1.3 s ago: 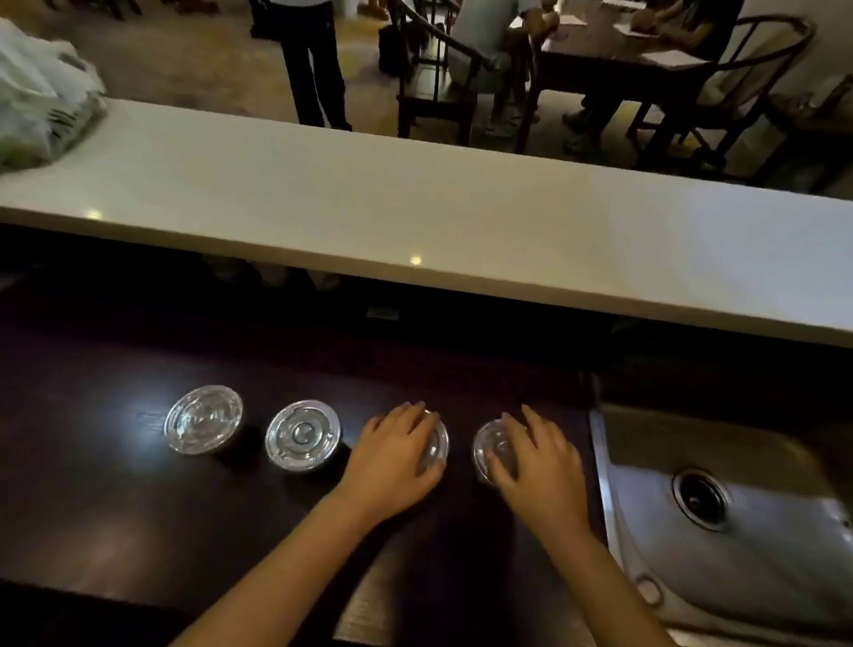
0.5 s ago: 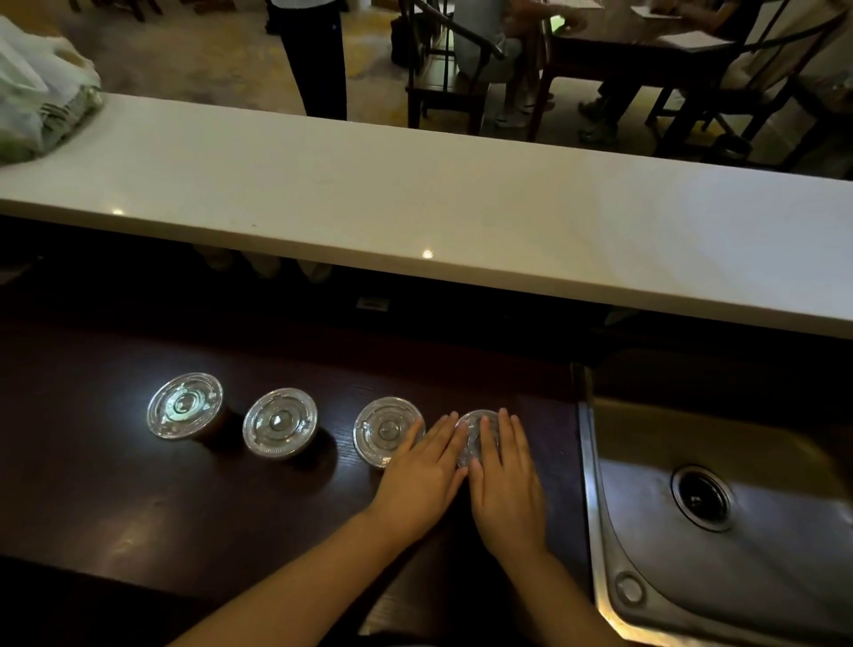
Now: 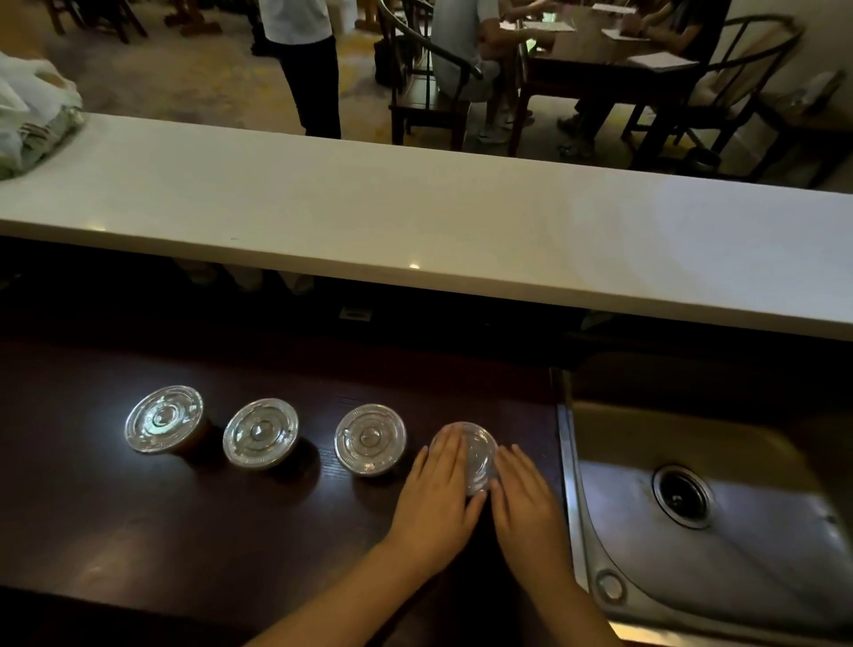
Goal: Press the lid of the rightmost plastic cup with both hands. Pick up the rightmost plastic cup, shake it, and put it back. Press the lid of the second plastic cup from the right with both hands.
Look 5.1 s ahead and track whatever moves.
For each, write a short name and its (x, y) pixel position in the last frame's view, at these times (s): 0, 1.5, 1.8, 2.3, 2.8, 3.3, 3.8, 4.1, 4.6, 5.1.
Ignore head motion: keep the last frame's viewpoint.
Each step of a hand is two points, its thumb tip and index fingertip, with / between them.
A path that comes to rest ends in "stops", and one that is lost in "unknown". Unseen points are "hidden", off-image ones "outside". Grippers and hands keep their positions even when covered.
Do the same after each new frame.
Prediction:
lidded plastic cup of amber drink: (462, 459) (467, 483) (470, 478) (474, 427) (450, 437) (445, 445) (486, 421) (485, 441) (478, 466) (474, 470)
left hand: (483, 483)/(464, 423) (459, 519)/(438, 452) (452, 486)/(450, 459) (445, 450)/(438, 406) (424, 464)/(457, 418) (419, 476)/(452, 426) (442, 449)/(468, 450) (434, 465)/(467, 487) (413, 479)/(459, 480) (384, 470)/(404, 459)
right hand: (498, 481)/(494, 458) (476, 518)/(466, 486) (480, 486)/(475, 463) (510, 438)/(513, 419) (472, 454)/(462, 442) (470, 461)/(456, 446) (516, 422)/(514, 400) (509, 468)/(501, 443) (485, 528)/(478, 479) (467, 473)/(458, 437)

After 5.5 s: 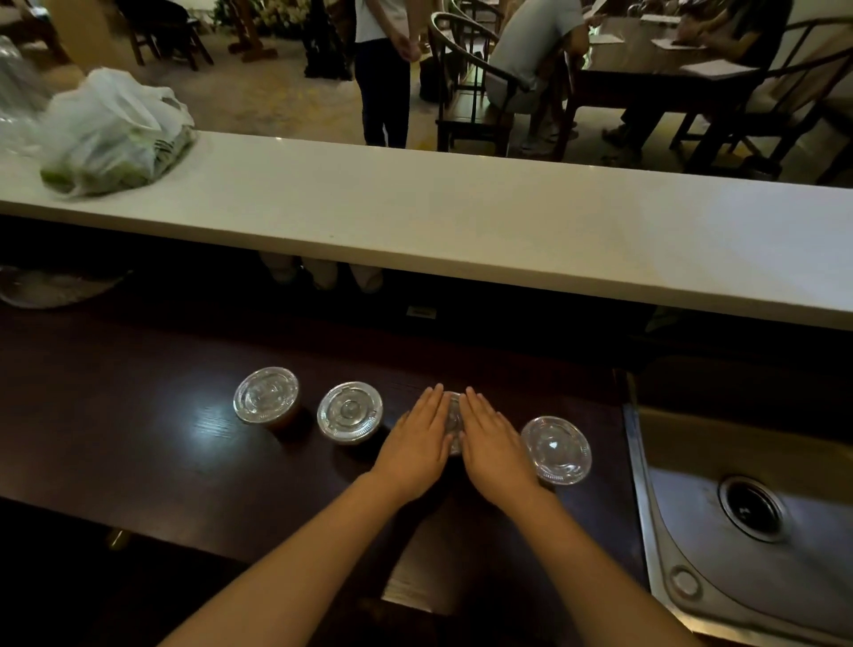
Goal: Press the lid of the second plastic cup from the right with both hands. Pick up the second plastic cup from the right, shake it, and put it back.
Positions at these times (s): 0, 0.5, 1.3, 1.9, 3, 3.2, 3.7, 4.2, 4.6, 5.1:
lidded plastic cup of brown drink: (453, 424) (453, 424) (453, 424) (453, 424) (447, 387) (457, 347) (427, 375) (420, 394) (456, 365) (452, 421)
left hand: (450, 429)/(446, 387) (441, 463)/(439, 418) (441, 474)/(430, 424) (440, 476)/(431, 426) (401, 431)/(425, 416) (392, 379)/(416, 354) (403, 386)/(441, 351) (393, 418)/(429, 378) (404, 394)/(428, 375) (385, 430)/(433, 443)
right hand: (464, 428)/(465, 386) (452, 465)/(461, 421) (455, 464)/(459, 423) (454, 463)/(458, 420) (473, 396)/(473, 384) (497, 365)/(502, 344) (442, 408)/(440, 397) (440, 419)/(435, 408) (490, 369)/(487, 354) (457, 459)/(449, 441)

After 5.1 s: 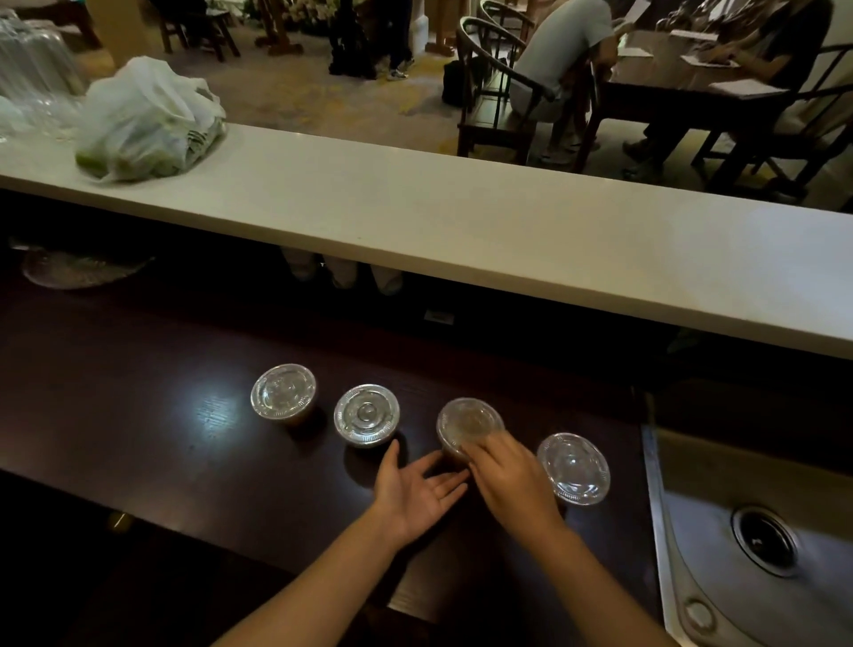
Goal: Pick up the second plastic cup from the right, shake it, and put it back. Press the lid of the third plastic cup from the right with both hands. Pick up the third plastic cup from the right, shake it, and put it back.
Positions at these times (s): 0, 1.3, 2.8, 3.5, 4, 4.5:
lidded plastic cup of dark green drink: (368, 418) (368, 418) (368, 418) (347, 459) (345, 419) (357, 354)
left hand: (401, 436)/(448, 452) (365, 451)/(361, 402) (348, 480)/(356, 430) (347, 491)/(356, 428) (338, 447)/(323, 418) (291, 372)/(315, 347)
right hand: (473, 471)/(466, 452) (375, 452)/(381, 408) (371, 475)/(388, 433) (362, 489)/(355, 470) (357, 420)/(358, 410) (403, 376)/(402, 362)

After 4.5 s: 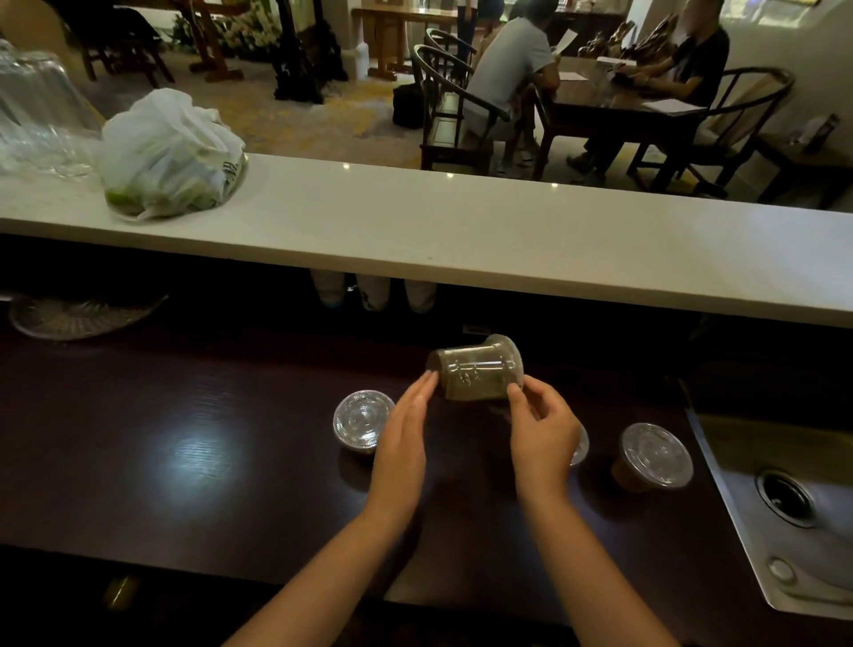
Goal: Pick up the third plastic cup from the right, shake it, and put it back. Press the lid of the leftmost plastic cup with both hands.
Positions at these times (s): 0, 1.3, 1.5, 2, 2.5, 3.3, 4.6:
lidded plastic cup of dark green drink: (477, 370) (463, 407) (461, 411) (460, 413) (451, 420) stops
left hand: (421, 395)/(438, 367) (429, 443)/(434, 408) (420, 444)/(448, 446) (420, 437)/(452, 454) (409, 446)/(445, 451) (339, 436)/(340, 394) (330, 442)/(332, 396)
right hand: (512, 386)/(514, 373) (497, 413)/(496, 402) (488, 408)/(486, 393) (479, 436)/(469, 422) (463, 462)/(454, 433) (346, 434)/(358, 397) (341, 451)/(353, 410)

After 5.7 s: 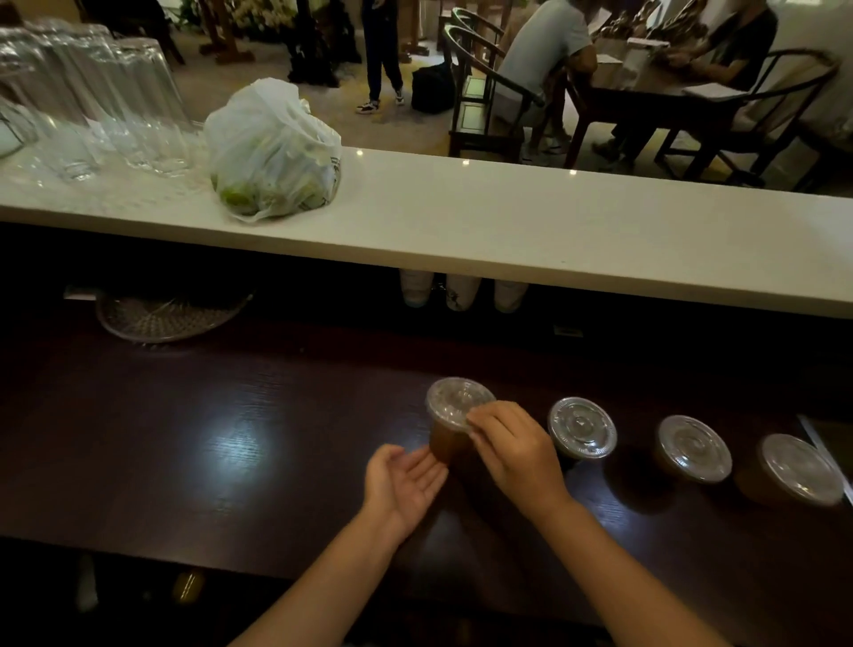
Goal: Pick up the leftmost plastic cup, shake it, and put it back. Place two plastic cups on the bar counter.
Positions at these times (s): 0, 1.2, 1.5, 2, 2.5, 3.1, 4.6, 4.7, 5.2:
lidded plastic cup of dark green drink: (580, 431) (580, 431) (580, 431) (580, 431) (580, 431) (580, 431) (575, 393) (590, 360) (625, 162)
lidded plastic cup of reddish-brown drink: (457, 418) (451, 391) (462, 382) (485, 396) (484, 431) (482, 430) (488, 394) (495, 364) (545, 144)
left hand: (412, 449)/(439, 448) (456, 405)/(471, 368) (436, 389)/(450, 352) (429, 419)/(473, 438) (436, 434)/(477, 445) (467, 440)/(480, 438) (507, 423)/(513, 384) (512, 394)/(521, 353) (561, 161)/(571, 108)
right hand: (473, 421)/(472, 416) (457, 426)/(450, 418) (487, 400)/(482, 391) (504, 407)/(500, 394) (504, 453)/(496, 448) (509, 485)/(493, 445) (566, 423)/(577, 386) (578, 388)/(593, 354) (615, 168)/(639, 129)

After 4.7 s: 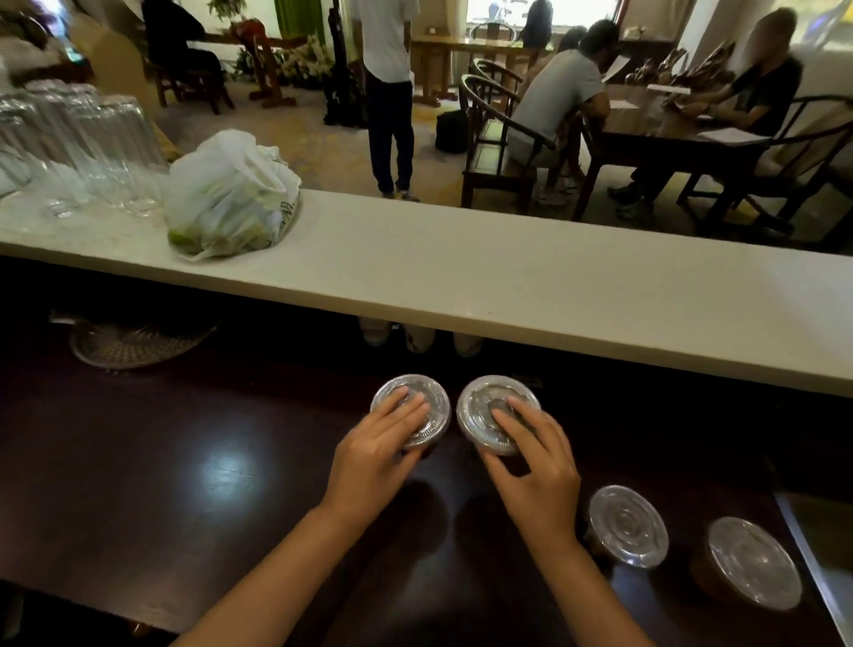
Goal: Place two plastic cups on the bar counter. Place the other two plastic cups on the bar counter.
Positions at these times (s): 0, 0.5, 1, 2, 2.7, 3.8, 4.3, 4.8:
lidded plastic cup of amber drink: (746, 564) (746, 564) (746, 564) (746, 564) (746, 564) (748, 521) (774, 301) (708, 241)
lidded plastic cup of brown drink: (624, 528) (624, 528) (624, 528) (624, 528) (624, 528) (641, 486) (691, 268) (632, 228)
lidded plastic cup of dark green drink: (498, 416) (540, 214) (531, 228) stops
lidded plastic cup of reddish-brown drink: (411, 412) (460, 193) (455, 216) (447, 219) stops
left hand: (419, 446)/(426, 403) (469, 212)/(476, 161) (461, 224)/(469, 191) (521, 311)/(516, 285) (667, 567)/(647, 505) (652, 529)/(675, 480) (691, 298)/(715, 234) (644, 240)/(654, 203)
right hand: (486, 445)/(499, 410) (530, 219)/(553, 182) (519, 229)/(538, 204) (554, 317)/(571, 301) (713, 561)/(730, 518) (729, 554)/(741, 514) (755, 326)/(786, 280) (693, 246)/(716, 216)

